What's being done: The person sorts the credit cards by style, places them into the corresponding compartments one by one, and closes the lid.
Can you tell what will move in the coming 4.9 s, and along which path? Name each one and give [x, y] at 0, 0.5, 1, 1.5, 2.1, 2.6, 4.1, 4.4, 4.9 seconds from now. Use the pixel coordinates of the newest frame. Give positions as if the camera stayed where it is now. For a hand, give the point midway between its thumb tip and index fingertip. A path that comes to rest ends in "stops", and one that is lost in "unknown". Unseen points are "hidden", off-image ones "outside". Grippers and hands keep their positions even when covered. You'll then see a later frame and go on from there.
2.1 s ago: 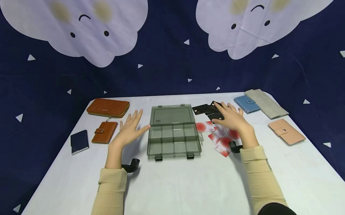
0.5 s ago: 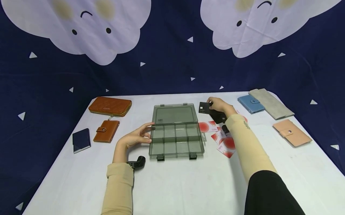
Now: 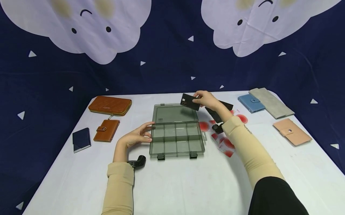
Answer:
black credit card: [190, 102] [166, 128] [163, 132] stops
black credit card: [226, 106] [226, 106] [226, 106] [226, 106] [226, 106] [223, 106] [189, 121] [187, 130] [187, 132]
right hand: [193, 100] [172, 120] [169, 128] [169, 128] [197, 106] [227, 105] [194, 116] [190, 125] [191, 128]

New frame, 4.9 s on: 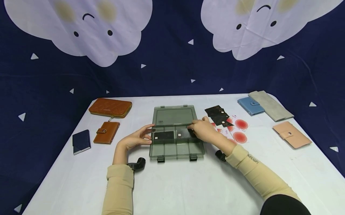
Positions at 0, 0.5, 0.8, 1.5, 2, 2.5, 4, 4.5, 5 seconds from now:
black credit card: [217, 113] [217, 113] [217, 113] [213, 112] [213, 112] [213, 112] [193, 109] [172, 122] [165, 133]
right hand: [191, 130] [198, 119] [210, 111] [210, 111] [209, 110] [209, 112] [190, 100] [178, 117] [174, 129]

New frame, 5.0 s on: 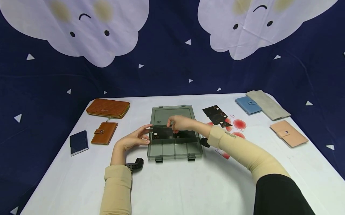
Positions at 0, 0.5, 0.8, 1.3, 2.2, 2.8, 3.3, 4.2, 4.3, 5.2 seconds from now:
black credit card: [212, 111] [212, 111] [212, 111] [212, 111] [210, 109] [203, 104] [189, 114] [185, 134] stops
right hand: [172, 129] [171, 133] [179, 121] [210, 107] [215, 109] [208, 102] [192, 109] [185, 130] [186, 131] [210, 122]

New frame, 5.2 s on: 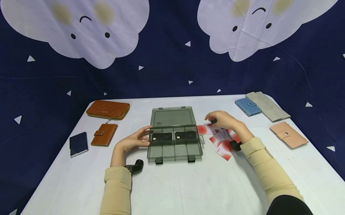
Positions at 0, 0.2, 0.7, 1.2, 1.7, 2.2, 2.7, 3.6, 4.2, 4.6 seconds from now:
black credit card: [222, 124] [222, 124] [221, 123] [217, 120] [202, 116] [177, 123] [170, 131] [163, 137] stops
right hand: [210, 123] [222, 123] [223, 125] [214, 120] [193, 114] [167, 116] [160, 123] [155, 135] [187, 118] [213, 120]

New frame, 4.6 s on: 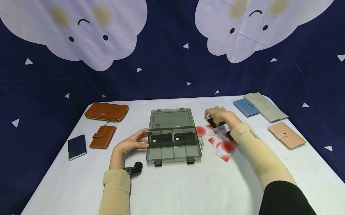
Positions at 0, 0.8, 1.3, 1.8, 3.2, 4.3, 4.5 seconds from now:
black credit card: [216, 121] [216, 121] [217, 118] [206, 110] [184, 136] stops
right hand: [212, 121] [214, 123] [213, 121] [199, 107] [188, 134] [205, 131] [207, 128]

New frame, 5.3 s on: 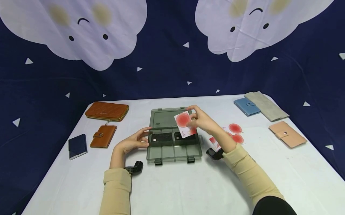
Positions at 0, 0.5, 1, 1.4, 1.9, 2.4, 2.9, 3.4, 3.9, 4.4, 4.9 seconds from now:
red and white card: [185, 124] [169, 140] [161, 152] stops
red and white card: [232, 128] [232, 128] [232, 128] [232, 128] [232, 128] [231, 129] [231, 129] [219, 126] [191, 134] [186, 151] [185, 151]
right hand: [187, 117] [170, 131] [165, 147] [166, 152] [185, 141] [234, 129] [237, 129] [224, 124] [197, 131] [191, 147] [191, 148]

